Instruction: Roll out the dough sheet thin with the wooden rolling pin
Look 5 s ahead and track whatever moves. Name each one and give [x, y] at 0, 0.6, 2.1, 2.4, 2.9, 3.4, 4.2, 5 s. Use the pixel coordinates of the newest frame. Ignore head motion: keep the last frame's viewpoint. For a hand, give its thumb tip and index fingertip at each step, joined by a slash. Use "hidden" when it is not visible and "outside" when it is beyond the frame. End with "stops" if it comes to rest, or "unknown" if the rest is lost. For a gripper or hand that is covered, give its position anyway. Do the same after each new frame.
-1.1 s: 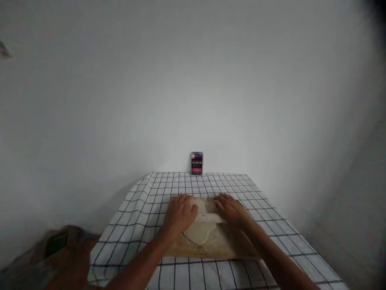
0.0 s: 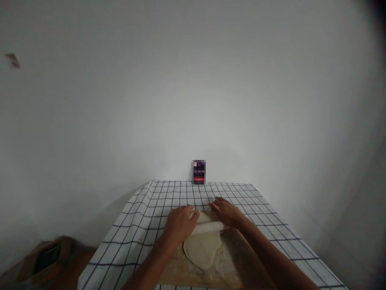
wooden rolling pin: [204, 228] [211, 244] [211, 228] [209, 221] [214, 244] [209, 222] stops
left hand: [198, 210]/[195, 210] [205, 244]/[203, 221] [206, 214]/[203, 217] [202, 200]/[197, 209] [211, 246]/[207, 226] [205, 206]/[199, 212] [207, 206]/[202, 211] [206, 210]/[201, 214]
right hand: [210, 203]/[210, 208] [224, 233]/[219, 223] [218, 208]/[216, 211] [213, 203]/[213, 203] [226, 239]/[220, 225] [213, 201]/[214, 207] [218, 207]/[214, 208] [216, 211]/[212, 211]

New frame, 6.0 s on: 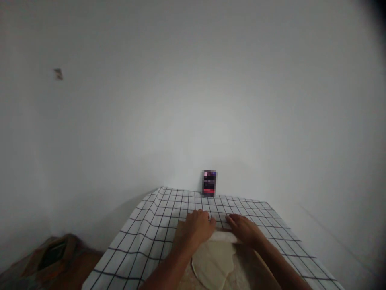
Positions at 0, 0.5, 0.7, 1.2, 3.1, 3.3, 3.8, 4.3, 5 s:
wooden rolling pin: [220, 236] [226, 259] [224, 253] [224, 240] [221, 269] [217, 252] [211, 227] [214, 238] [217, 259]
left hand: [213, 217]/[209, 220] [227, 259]/[218, 240] [224, 235]/[217, 233] [213, 222]/[210, 226] [214, 272]/[215, 246] [213, 240]/[210, 231] [204, 208]/[200, 212] [204, 221]/[201, 225] [210, 252]/[209, 237]
right hand: [229, 221]/[226, 222] [244, 265]/[232, 252] [244, 251]/[232, 239] [237, 230]/[236, 234] [227, 278]/[229, 258] [223, 248]/[223, 240] [212, 208]/[220, 222] [227, 233]/[221, 229] [230, 267]/[224, 252]

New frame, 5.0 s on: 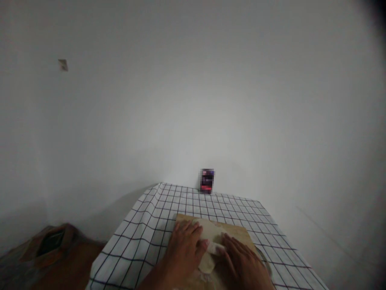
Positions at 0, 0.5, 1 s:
wooden rolling pin: [212, 248] [211, 226] [211, 226]
right hand: [223, 255]/[218, 243] [217, 210]/[221, 224] [217, 210]/[220, 221]

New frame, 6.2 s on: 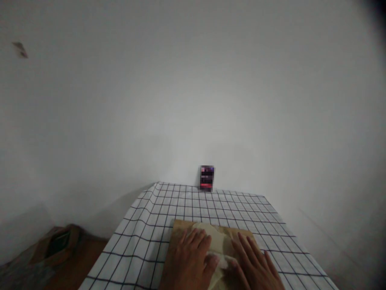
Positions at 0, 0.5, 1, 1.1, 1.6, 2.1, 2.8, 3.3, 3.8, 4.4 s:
wooden rolling pin: [220, 261] [216, 248] [216, 258] [215, 249] [217, 255] [215, 247] [216, 266] [216, 242] [216, 257] [218, 257]
left hand: [214, 258]/[211, 238] [210, 233]/[207, 229] [210, 254]/[208, 236] [209, 235]/[206, 225] [210, 250]/[208, 235] [208, 233]/[205, 222] [208, 265]/[207, 242] [211, 225]/[205, 219] [210, 256]/[208, 236] [212, 253]/[208, 235]
right hand: [234, 267]/[229, 243] [232, 250]/[223, 235] [233, 259]/[226, 239] [233, 248]/[222, 232] [232, 255]/[223, 239] [232, 246]/[221, 229] unknown

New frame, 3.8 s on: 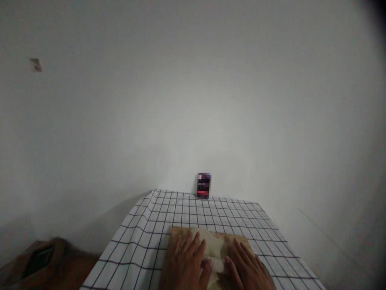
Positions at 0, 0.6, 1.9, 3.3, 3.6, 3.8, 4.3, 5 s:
wooden rolling pin: [215, 264] [216, 264] [215, 235] [210, 279] outside [216, 282] [210, 275] outside
left hand: [208, 262]/[206, 242] [210, 259]/[207, 241] [210, 210]/[202, 217] [209, 232]/[203, 229] unknown
right hand: [231, 265]/[222, 249] [232, 268]/[223, 255] [219, 216]/[225, 225] outside outside [237, 279]/outside [230, 257]/[224, 249] outside/[224, 262]

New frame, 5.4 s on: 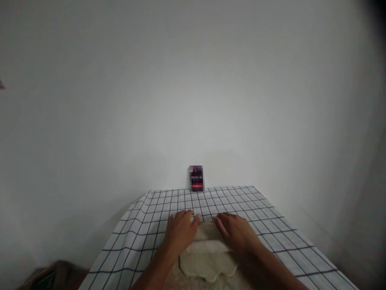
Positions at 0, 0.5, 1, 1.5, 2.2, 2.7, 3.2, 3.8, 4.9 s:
wooden rolling pin: [206, 246] [211, 251] [209, 258] [207, 235] [208, 252] [206, 230] [206, 232] [206, 228] [206, 222]
left hand: [198, 215]/[196, 218] [201, 222]/[198, 225] [198, 240]/[199, 227] [191, 210]/[189, 215] [197, 237]/[198, 229] [192, 209]/[189, 216] [193, 210]/[189, 219] [193, 212]/[191, 220] [197, 203]/[191, 211]
right hand: [214, 218]/[216, 227] [219, 229]/[216, 229] [217, 231]/[217, 236] [210, 208]/[214, 216] [217, 234]/[216, 236] [209, 204]/[214, 214] [215, 216]/[216, 215] [211, 207]/[218, 219] [212, 205]/[219, 215]

